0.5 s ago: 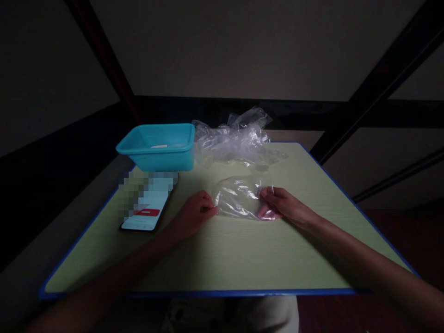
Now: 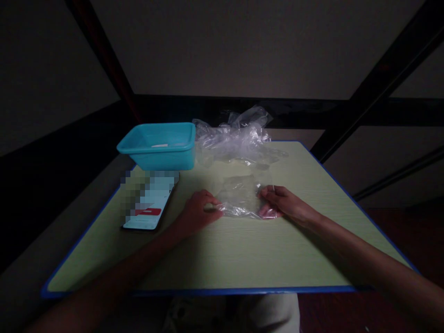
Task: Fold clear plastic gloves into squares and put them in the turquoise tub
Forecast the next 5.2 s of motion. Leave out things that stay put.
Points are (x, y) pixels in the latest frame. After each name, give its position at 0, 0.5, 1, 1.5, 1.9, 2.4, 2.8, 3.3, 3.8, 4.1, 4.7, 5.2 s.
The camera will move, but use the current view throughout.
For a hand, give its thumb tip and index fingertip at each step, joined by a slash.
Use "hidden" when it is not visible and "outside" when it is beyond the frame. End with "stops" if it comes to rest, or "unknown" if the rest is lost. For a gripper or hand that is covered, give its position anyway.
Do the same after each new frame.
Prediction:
left hand: (220, 212)/(219, 210) (224, 206)/(219, 207) (226, 208)/(223, 197) (226, 205)/(233, 207) (225, 205)/(231, 206) (223, 207)/(218, 190) (221, 205)/(217, 189) (221, 207)/(216, 190) (221, 211)/(218, 188) (222, 213)/(217, 186) (224, 216)/(214, 185) (222, 217)/(218, 187)
right hand: (260, 192)/(261, 197) (257, 192)/(261, 197) (256, 193)/(260, 198) (258, 193)/(260, 198) (258, 193)/(259, 198) (260, 203)/(259, 189) (256, 198)/(259, 186) (265, 206)/(264, 181) (262, 207)/(260, 182) stops

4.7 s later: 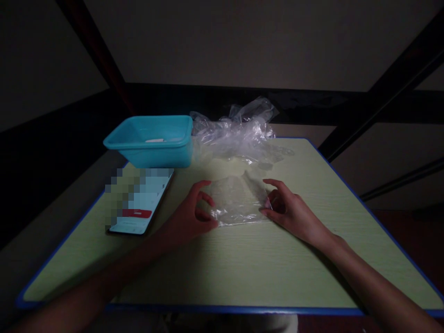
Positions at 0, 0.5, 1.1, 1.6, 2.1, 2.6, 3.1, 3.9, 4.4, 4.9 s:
left hand: (220, 223)/(210, 186) (218, 223)/(215, 189) (216, 215)/(216, 189) (211, 211)/(213, 190) (227, 234)/(237, 207) (230, 244)/(241, 212) (236, 264)/(245, 218) (232, 262)/(246, 224) (224, 246)/(238, 207) (219, 230)/(229, 201)
right hand: (263, 210)/(261, 184) (263, 210)/(260, 183) (264, 206)/(260, 185) (264, 205)/(260, 186) (267, 203)/(261, 200) (263, 205)/(254, 199) (253, 265)/(240, 210) (255, 263)/(241, 211) (270, 217)/(255, 189) (268, 222)/(255, 215)

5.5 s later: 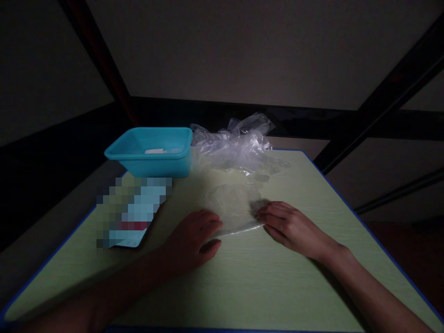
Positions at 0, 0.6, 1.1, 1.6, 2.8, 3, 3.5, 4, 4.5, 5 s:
clear plastic glove: (234, 209) (237, 206) (249, 242) (234, 233) (237, 234) (238, 234) (241, 237) (259, 243) stops
left hand: (216, 238)/(222, 228) (209, 221)/(214, 224) (201, 220)/(199, 222) (200, 205)/(199, 196) (211, 224)/(218, 210) (212, 225)/(218, 211) (209, 219)/(215, 208) (216, 248)/(231, 236) (218, 254)/(231, 252) (224, 280)/(247, 269)
right hand: (264, 223)/(257, 224) (270, 210)/(264, 214) (290, 213)/(290, 209) (265, 205)/(263, 201) (267, 218)/(257, 209) (267, 220)/(256, 211) (265, 227)/(257, 221) (263, 218)/(255, 206) (261, 219)/(254, 205) (252, 226)/(241, 205)

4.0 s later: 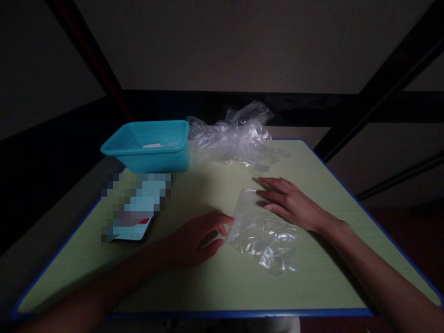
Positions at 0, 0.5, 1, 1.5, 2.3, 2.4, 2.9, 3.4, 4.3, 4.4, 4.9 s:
clear plastic glove: (261, 231) (263, 230) (261, 231) (259, 229) (251, 219) stops
left hand: (219, 237)/(233, 225) (221, 243)/(234, 240) (227, 267)/(249, 256) (225, 243)/(236, 223) (225, 248)/(231, 247) (225, 248)/(230, 250) (227, 251)/(228, 255) (226, 251)/(228, 253) (226, 244)/(227, 251) (227, 243)/(227, 250) (227, 241)/(228, 247)
right hand: (264, 207)/(256, 196) (262, 208)/(254, 196) (253, 216)/(242, 195) (261, 210)/(248, 194) (256, 258)/(257, 253) (256, 258)/(260, 256) (254, 255)/(259, 257) (256, 249)/(260, 255) (260, 244)/(260, 255) (260, 246)/(259, 254) (248, 259)/(251, 250)

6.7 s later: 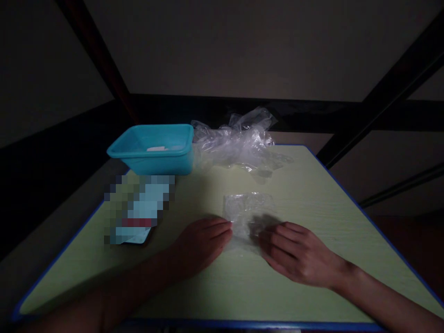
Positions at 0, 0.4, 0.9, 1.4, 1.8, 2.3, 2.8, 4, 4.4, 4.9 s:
clear plastic glove: (250, 224) (251, 225) (251, 221) (251, 217) (251, 212) (250, 208) stops
left hand: (227, 240)/(234, 235) (225, 237)/(235, 234) (224, 237)/(236, 234) (223, 237)/(236, 235) (226, 223)/(212, 235) (229, 205)/(226, 205) (226, 200)/(224, 191) (239, 240)/(243, 206) (241, 242)/(243, 213) (239, 244)/(243, 216)
right hand: (264, 251)/(261, 249) (275, 257)/(273, 249) (281, 244)/(268, 239) (282, 239)/(274, 237) (277, 226)/(270, 220) (270, 207)/(271, 198) (271, 207)/(271, 193) (275, 202)/(273, 190) (236, 235)/(236, 200) (225, 245)/(234, 202)

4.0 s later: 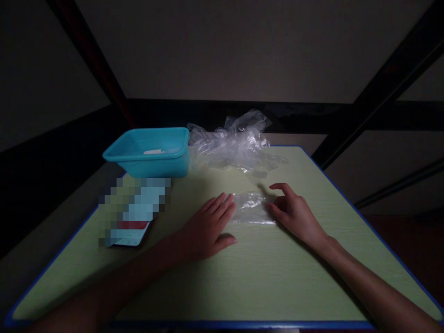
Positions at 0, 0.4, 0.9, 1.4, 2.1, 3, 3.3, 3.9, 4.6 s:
left hand: (234, 241)/(238, 207) (236, 243)/(238, 214) (234, 245)/(238, 217) (234, 241)/(243, 215) (234, 242)/(239, 203) (212, 199)/(210, 186) (209, 200)/(209, 189) (211, 201)/(214, 196) (213, 209)/(223, 206)
right hand: (269, 203)/(267, 190) (229, 235)/(230, 201) (219, 246)/(229, 203) (247, 227)/(253, 197) (243, 209)/(241, 189) (235, 247)/(225, 234) (225, 265)/(215, 232) (226, 260)/(216, 230) (235, 227)/(233, 228)

